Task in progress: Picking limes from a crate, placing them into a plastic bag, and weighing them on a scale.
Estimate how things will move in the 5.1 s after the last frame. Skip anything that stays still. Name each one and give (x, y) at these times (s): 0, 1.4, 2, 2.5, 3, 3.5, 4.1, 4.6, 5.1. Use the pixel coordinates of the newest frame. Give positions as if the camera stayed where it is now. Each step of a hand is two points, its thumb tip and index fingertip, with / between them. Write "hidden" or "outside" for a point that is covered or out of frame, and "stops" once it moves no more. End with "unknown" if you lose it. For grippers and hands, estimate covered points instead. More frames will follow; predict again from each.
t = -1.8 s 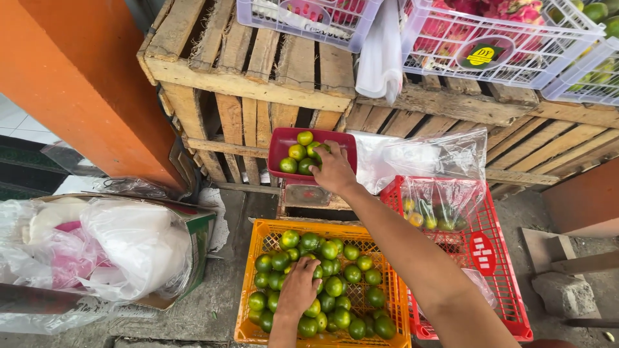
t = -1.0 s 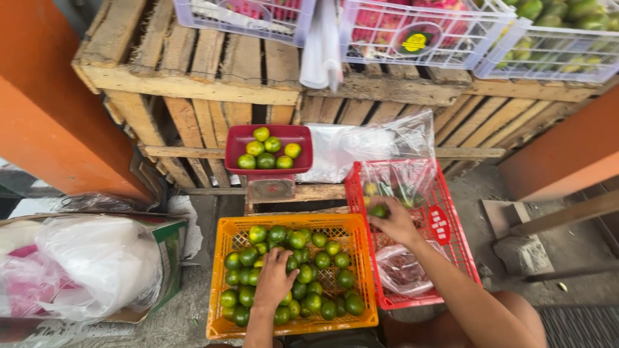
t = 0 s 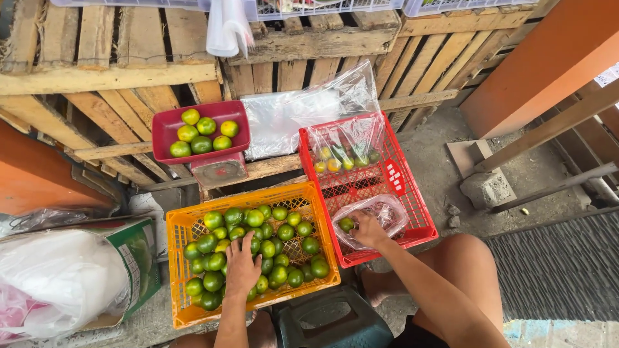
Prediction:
yellow lime: (229, 129) (233, 128) (317, 160) (365, 220) (351, 222) stops
small light green lime: (222, 143) (222, 143) (222, 143) (222, 143) (222, 143) (222, 143) (226, 129) (356, 211) (362, 212)
right hand: (352, 232)/(348, 218) (243, 133)/(229, 127) (317, 173)/(314, 156) (362, 231)/(363, 217) (356, 221)/(354, 216) (245, 140)/(245, 134) (219, 135)/(225, 121) (354, 214)/(356, 204) (365, 223)/(365, 217)

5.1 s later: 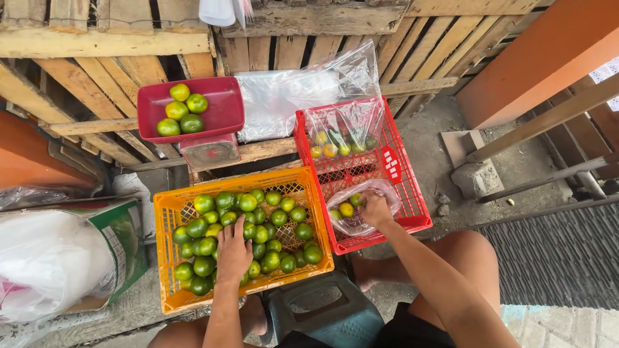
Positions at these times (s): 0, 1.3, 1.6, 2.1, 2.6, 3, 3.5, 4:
dark green lime: (192, 124) (187, 120) (200, 106) (367, 193) stops
right hand: (359, 211)/(360, 205) (178, 128)/(195, 112) (193, 121)/(201, 95) (361, 203)/(378, 188) (375, 203)/(372, 198) (357, 176)/(358, 173) (215, 116)/(211, 100) (195, 115)/(191, 86)

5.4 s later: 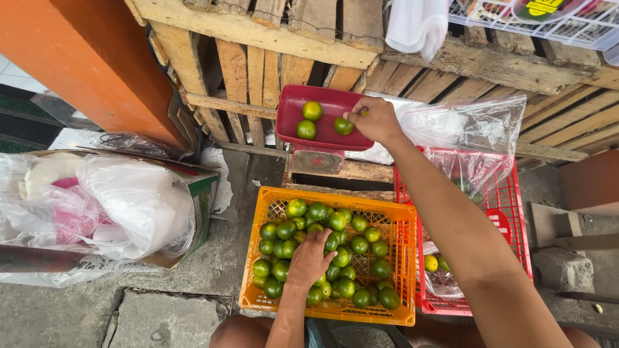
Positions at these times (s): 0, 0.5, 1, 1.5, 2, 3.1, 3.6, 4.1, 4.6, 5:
yellow-green lime: (364, 112) (460, 238) (450, 275) (434, 281) stops
green lime: (343, 126) (343, 126) (343, 126) (343, 126) (343, 126) (458, 252) (442, 278) (450, 281) stops
right hand: (345, 114)/(350, 118) (451, 229)/(448, 225) (441, 281)/(441, 266) (445, 263)/(442, 254) (355, 143)/(357, 127) (448, 255)/(458, 242) (449, 281)/(452, 279) (446, 242)/(449, 247) (329, 139)/(333, 128) (295, 127)/(320, 115)

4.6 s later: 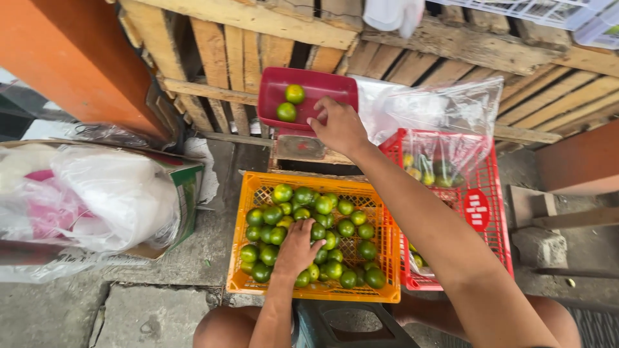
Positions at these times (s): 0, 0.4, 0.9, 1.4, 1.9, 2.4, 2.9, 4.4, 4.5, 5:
light green lime: (286, 112) (285, 108) (339, 123) (456, 241) (448, 255) (447, 258) (447, 258) (447, 258) (447, 258) hidden
yellow-green lime: (295, 94) (295, 94) (295, 94) (295, 94) (295, 94) (295, 94) (295, 94) (412, 182) (438, 215) (451, 249)
clear plastic bag with rolled rim: (421, 259) (421, 259) (421, 259) (421, 259) (421, 259) (433, 250) stops
left hand: (323, 239)/(313, 220) (319, 238)/(310, 220) (322, 238)/(312, 219) (321, 242)/(313, 222) (321, 250)/(316, 229) (319, 251)/(315, 232) (319, 245)/(315, 224) (323, 241)/(317, 221) (325, 242)/(319, 221) (324, 246)/(322, 225)
right hand: (311, 122)/(315, 111) (277, 111)/(303, 99) (333, 125)/(355, 130) (458, 245)/(466, 249) (452, 257)/(459, 256) (452, 266)/(447, 261) (471, 255)/(467, 249) (406, 195)/(411, 168) (431, 229)/(434, 204) (449, 260)/(444, 239)

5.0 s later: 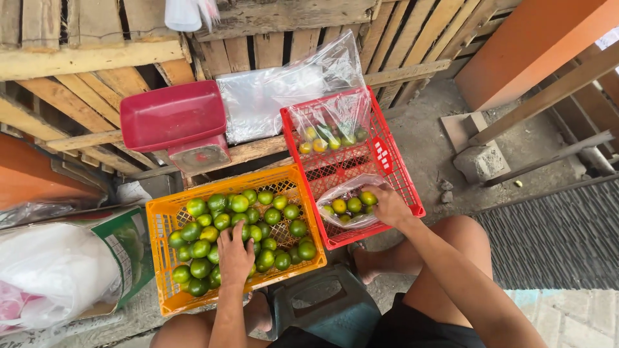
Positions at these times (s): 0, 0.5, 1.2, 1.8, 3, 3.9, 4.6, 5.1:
left hand: (249, 239)/(240, 221) (260, 250)/(254, 230) (337, 216)/(329, 196) (335, 206)/(326, 200) (307, 209)/(305, 207) (320, 215)/(315, 217) (320, 215)/(318, 218) (311, 213)/(312, 211)
right hand: (373, 207)/(362, 191) (368, 198)/(361, 189) (368, 200)/(373, 180) (379, 190)/(377, 174) (398, 185)/(393, 176) (393, 194)/(385, 179) (409, 185)/(398, 177) (410, 179)/(398, 173)

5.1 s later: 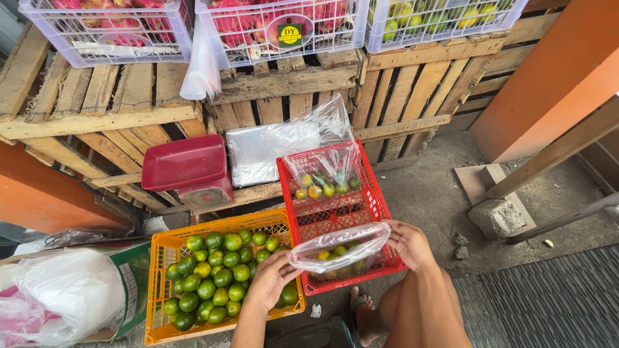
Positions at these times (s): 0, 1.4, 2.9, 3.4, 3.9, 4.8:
clear plastic bag with rolled rim: (339, 250) (338, 252) (348, 246) stops
left hand: (291, 255)/(293, 253) (287, 253)/(289, 250) (299, 259)/(302, 254) (314, 277)/(313, 269) (315, 273)/(308, 269) (302, 260)/(299, 260)
right hand: (393, 228)/(383, 222) (388, 234)/(382, 227) (402, 225)/(391, 221) (391, 232)/(389, 224) (397, 228)/(389, 219) (405, 230)/(399, 220)

